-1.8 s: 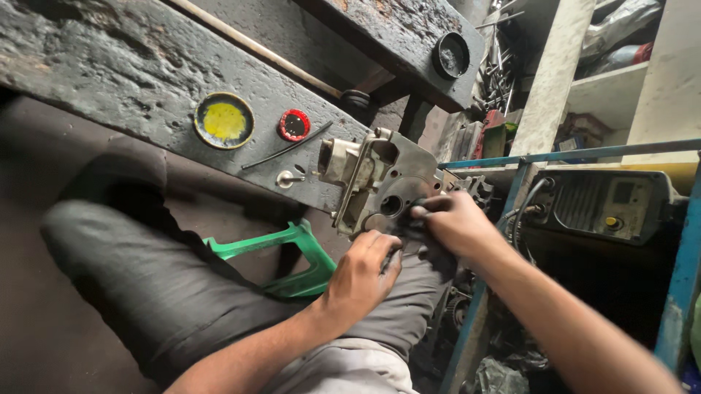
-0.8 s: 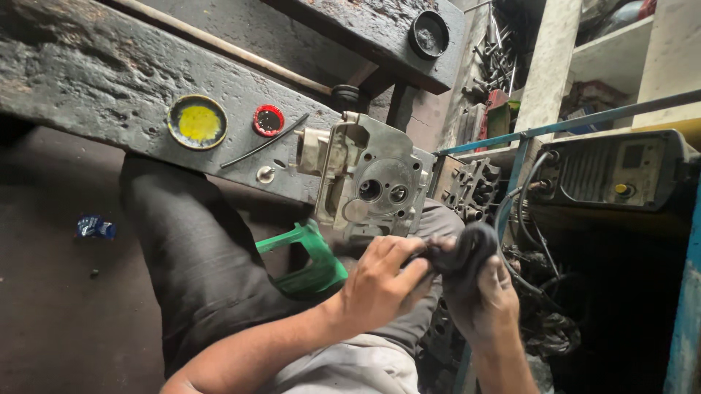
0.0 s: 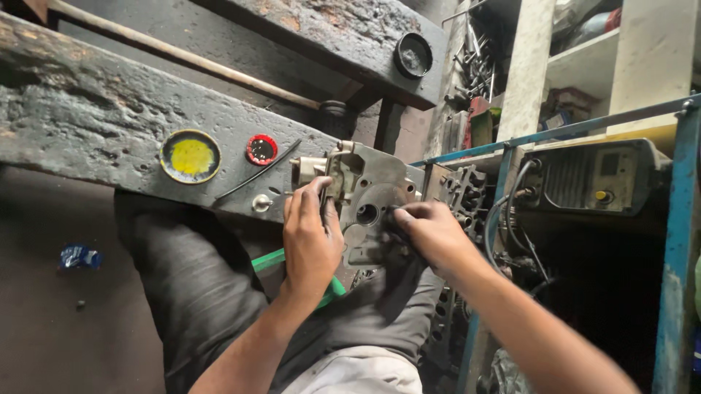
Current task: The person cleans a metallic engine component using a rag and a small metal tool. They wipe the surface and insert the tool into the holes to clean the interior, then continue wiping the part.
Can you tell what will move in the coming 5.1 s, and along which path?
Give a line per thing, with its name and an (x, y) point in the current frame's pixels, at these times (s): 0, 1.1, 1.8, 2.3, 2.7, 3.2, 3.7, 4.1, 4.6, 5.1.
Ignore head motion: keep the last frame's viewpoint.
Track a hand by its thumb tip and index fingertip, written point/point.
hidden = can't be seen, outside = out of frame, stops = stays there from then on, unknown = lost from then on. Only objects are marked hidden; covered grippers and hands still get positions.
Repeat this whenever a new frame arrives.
dark grey rag: (401, 235) (405, 218) (397, 238) (392, 252) (421, 234) (409, 239) (397, 244) (395, 249) (393, 256) (391, 262)
right hand: (396, 220)/(391, 224) (417, 251)/(408, 228) (398, 238)/(397, 230) (398, 244)/(389, 242) (378, 241)/(381, 236) (385, 234)/(385, 233) (394, 224)/(390, 227) (379, 230)/(380, 231) (380, 236)/(382, 231) (398, 242)/(384, 236)

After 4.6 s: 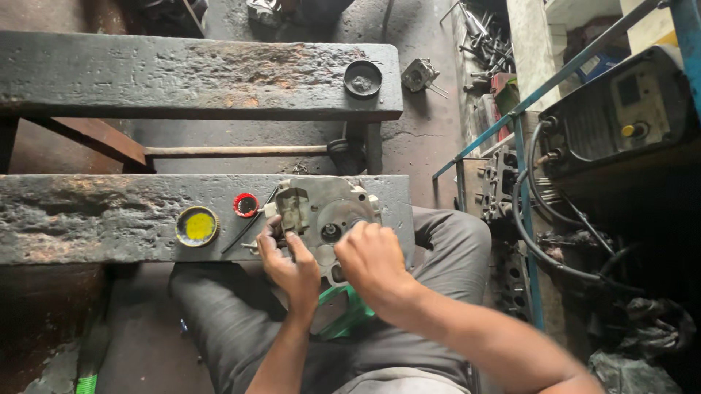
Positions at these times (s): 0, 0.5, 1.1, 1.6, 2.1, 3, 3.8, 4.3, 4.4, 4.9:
dark grey rag: (368, 266) (367, 273) (304, 310) (254, 261) (371, 259) (347, 254) (360, 268) (370, 277) (347, 288) (319, 302)
left hand: (290, 235)/(278, 217) (285, 237)/(273, 218) (298, 313)/(292, 300) (224, 250)/(208, 247) (303, 235)/(283, 217) (279, 235)/(264, 211) (281, 240)/(265, 211) (287, 246)/(268, 221) (300, 260)/(285, 236) (313, 318)/(311, 285)
right hand: (353, 250)/(356, 245) (367, 252)/(355, 250) (310, 335)/(317, 325) (293, 304)/(287, 282) (367, 251)/(361, 243) (350, 233)/(352, 237) (350, 248)/(355, 248) (362, 256)/(351, 262) (353, 284)/(339, 280) (327, 309)/(339, 294)

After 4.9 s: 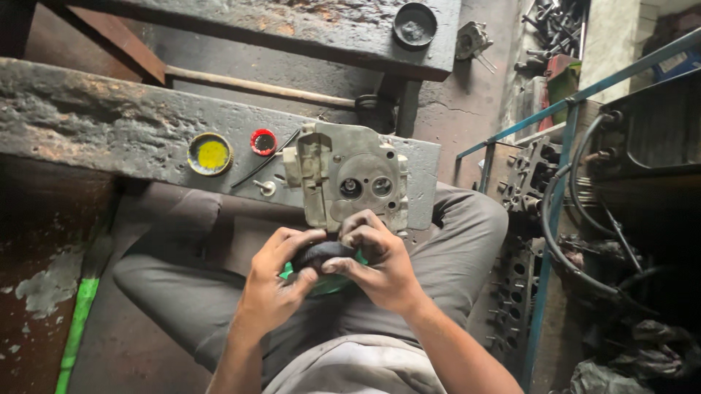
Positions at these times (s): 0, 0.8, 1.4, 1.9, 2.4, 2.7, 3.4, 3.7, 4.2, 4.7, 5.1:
dark grey rag: (323, 256) (352, 257) (319, 231) (332, 283) (355, 202) (352, 220) (345, 265) (333, 242) (364, 249) (353, 262) (386, 299)
metal engine valve: (265, 188) (265, 188) (265, 188) (265, 188) (265, 188) (265, 188) (259, 193) (316, 237) (332, 269) (351, 269) (365, 268)
left hand: (314, 271)/(317, 237) (321, 288)/(322, 262) (295, 235)/(294, 243) (326, 228)/(311, 231) (330, 220)/(309, 202) (309, 208)/(291, 192) (246, 191)/(237, 185) (297, 238)/(306, 231) (335, 264)/(316, 259) (343, 286)/(347, 264) (347, 279)/(356, 257)
right hand: (330, 265)/(345, 252) (403, 216)/(410, 211) (411, 225)/(407, 205) (362, 281)/(356, 269) (367, 203)/(372, 204) (366, 201)/(376, 203) (377, 251)/(359, 234) (346, 262)/(342, 228) (365, 268)/(368, 240) (382, 282)/(368, 255) (391, 253)/(382, 256)

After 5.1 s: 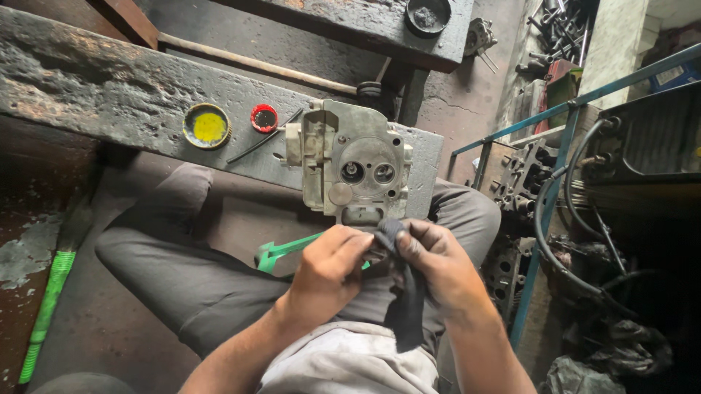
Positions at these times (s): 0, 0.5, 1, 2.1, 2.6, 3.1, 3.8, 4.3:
dark grey rag: (402, 279) (389, 237) (428, 174) stops
metal engine valve: (370, 254) (372, 262) (341, 236) (306, 226) (305, 228) (306, 228) (301, 222) (353, 193)
left hand: (356, 260)/(370, 238) (367, 261)/(372, 246) (356, 235)/(351, 221) (316, 225)/(302, 217) (315, 224)/(301, 217) (316, 224)/(304, 216) (307, 219)/(300, 213) (350, 197)/(350, 171)
right hand: (403, 238)/(392, 241) (389, 252)/(390, 232) (429, 160)/(434, 158) (426, 48)/(426, 27) (450, 50)/(443, 23) (455, 80)/(451, 18) (443, 86)/(439, 39) (460, 214)/(429, 186)

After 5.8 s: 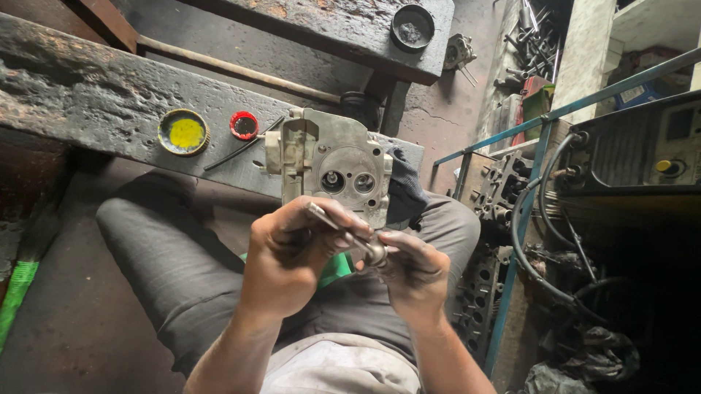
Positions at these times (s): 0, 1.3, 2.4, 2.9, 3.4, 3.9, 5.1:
metal engine valve: (350, 235) (354, 239) (330, 213) (334, 223) (344, 235) (346, 237) (381, 194)
left hand: (347, 235)/(348, 221) (358, 244)/(347, 222) (328, 214)/(330, 197) (336, 224)/(325, 213) (331, 240)/(337, 222) (359, 249)/(334, 231) (274, 175)/(277, 174)
right hand: (375, 263)/(383, 238) (385, 270)/(391, 248) (398, 185)/(408, 173) (393, 228)/(391, 205) (371, 256)/(365, 234) (390, 244)/(410, 204) (373, 201)/(388, 199)

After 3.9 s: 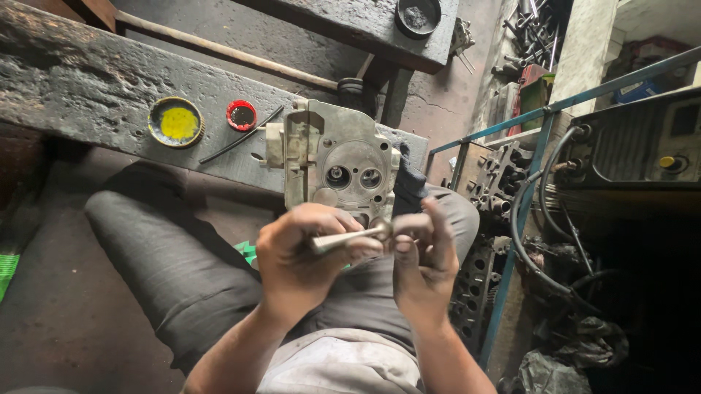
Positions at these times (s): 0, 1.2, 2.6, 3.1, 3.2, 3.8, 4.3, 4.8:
metal engine valve: (356, 235) (388, 190) (373, 177) stops
wooden valve lapping stick: hidden hidden hidden hidden hidden (487, 272) (403, 226) (405, 212)
left hand: (373, 250)/(348, 232) (281, 171)/(283, 170) (342, 175)/(311, 142) (376, 184)/(339, 126) (379, 183)/(340, 125) (306, 140)/(269, 117) (307, 145)/(282, 120) (309, 147)/(287, 118)
right hand: (400, 241)/(421, 201) (381, 196)/(401, 197) (405, 181)/(419, 186) (392, 223)/(402, 209) (380, 227)/(394, 213) (420, 235)/(424, 224) (367, 195)/(370, 183) (364, 182)/(369, 172)

